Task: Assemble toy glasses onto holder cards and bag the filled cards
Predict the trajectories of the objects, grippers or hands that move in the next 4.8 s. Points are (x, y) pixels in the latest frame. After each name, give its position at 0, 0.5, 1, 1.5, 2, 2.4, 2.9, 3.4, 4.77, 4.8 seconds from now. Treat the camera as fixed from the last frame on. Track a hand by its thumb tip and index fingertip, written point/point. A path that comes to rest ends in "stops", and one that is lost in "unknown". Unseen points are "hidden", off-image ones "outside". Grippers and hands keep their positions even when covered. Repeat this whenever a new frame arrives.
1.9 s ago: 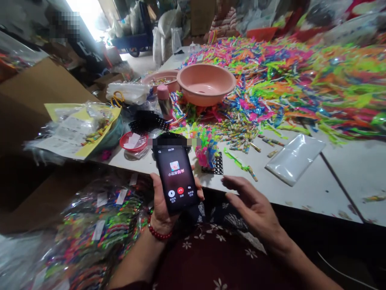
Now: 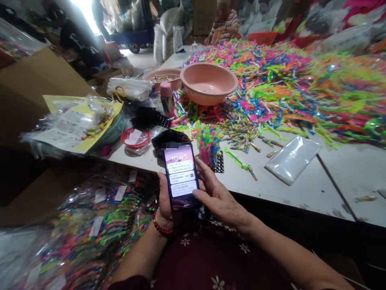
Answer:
black smartphone: (182, 176) (173, 174) (168, 175) (167, 176) (167, 175) (148, 169) (154, 184) (169, 165) (166, 151) (166, 151)
left hand: (161, 172)/(192, 166) (153, 172)/(187, 166) (147, 173)/(181, 167) (148, 173)/(181, 168) (146, 171)/(179, 164) (130, 173)/(160, 160) (141, 181)/(161, 175) (149, 144)/(150, 142) (162, 156)/(164, 161) (161, 155)/(164, 161)
right hand: (192, 190)/(194, 157) (183, 190)/(188, 158) (176, 191)/(183, 158) (175, 192)/(181, 159) (177, 191)/(184, 159) (179, 193)/(180, 175) (166, 195)/(170, 200) (178, 176)/(179, 180) (167, 159)/(171, 161) (168, 160)/(171, 162)

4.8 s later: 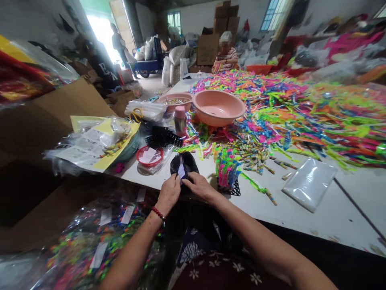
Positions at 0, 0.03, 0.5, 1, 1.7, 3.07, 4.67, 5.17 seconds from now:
black smartphone: (182, 171) (182, 171) (182, 171) (184, 168) (185, 163) hidden hidden hidden
black pouch: (184, 167) (184, 167) (185, 170) (184, 172) (184, 172) (181, 178) hidden hidden
right hand: (184, 180)/(187, 182) (183, 180)/(187, 182) (188, 181)/(192, 179) (187, 169)/(187, 168) (190, 167)/(186, 165) (177, 155)/(169, 153) (208, 231)/(199, 234) (261, 222)/(253, 218)

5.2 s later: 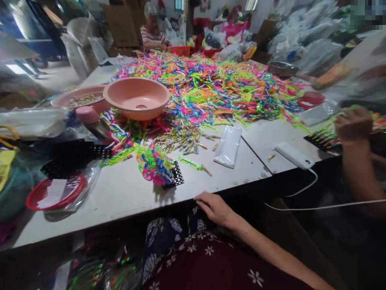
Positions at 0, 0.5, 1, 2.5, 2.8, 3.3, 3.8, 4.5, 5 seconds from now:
green toy glasses: (195, 165) (193, 165) (195, 163) (201, 179) (201, 181) (195, 167) (177, 160) (167, 167) hidden
black holder card filled with toy glasses: (158, 167) (158, 167) (158, 167) (158, 167) (158, 167) (158, 167) (161, 166) (163, 169) (167, 165)
right hand: (199, 202)/(193, 202) (208, 165)/(205, 167) (204, 168)/(201, 168) (219, 189)/(216, 186) (218, 189)/(215, 189) (205, 181)/(201, 178) (178, 171)/(174, 170) (174, 173)/(172, 174) (192, 156)/(189, 154)

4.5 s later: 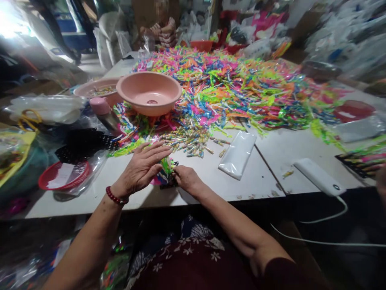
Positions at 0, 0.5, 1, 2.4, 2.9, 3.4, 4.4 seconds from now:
black holder card filled with toy glasses: (160, 171) (164, 167) (154, 168) (109, 161) (108, 161) (102, 161) (107, 161)
blue toy glasses: hidden hidden hidden (196, 148) (196, 148) (196, 148) (200, 157)
handful of colorful toy glasses: hidden hidden hidden (203, 105) (194, 114) (184, 123) (187, 138)
left hand: (161, 165)/(172, 153) (173, 171)/(179, 150) (193, 185)/(190, 172) (152, 178)/(148, 164) (151, 178)/(148, 164) (154, 176)/(149, 164) (194, 171)/(189, 170)
right hand: (174, 175)/(172, 175) (196, 159)/(194, 157) (197, 157)/(194, 158) (202, 107)/(201, 108) unknown

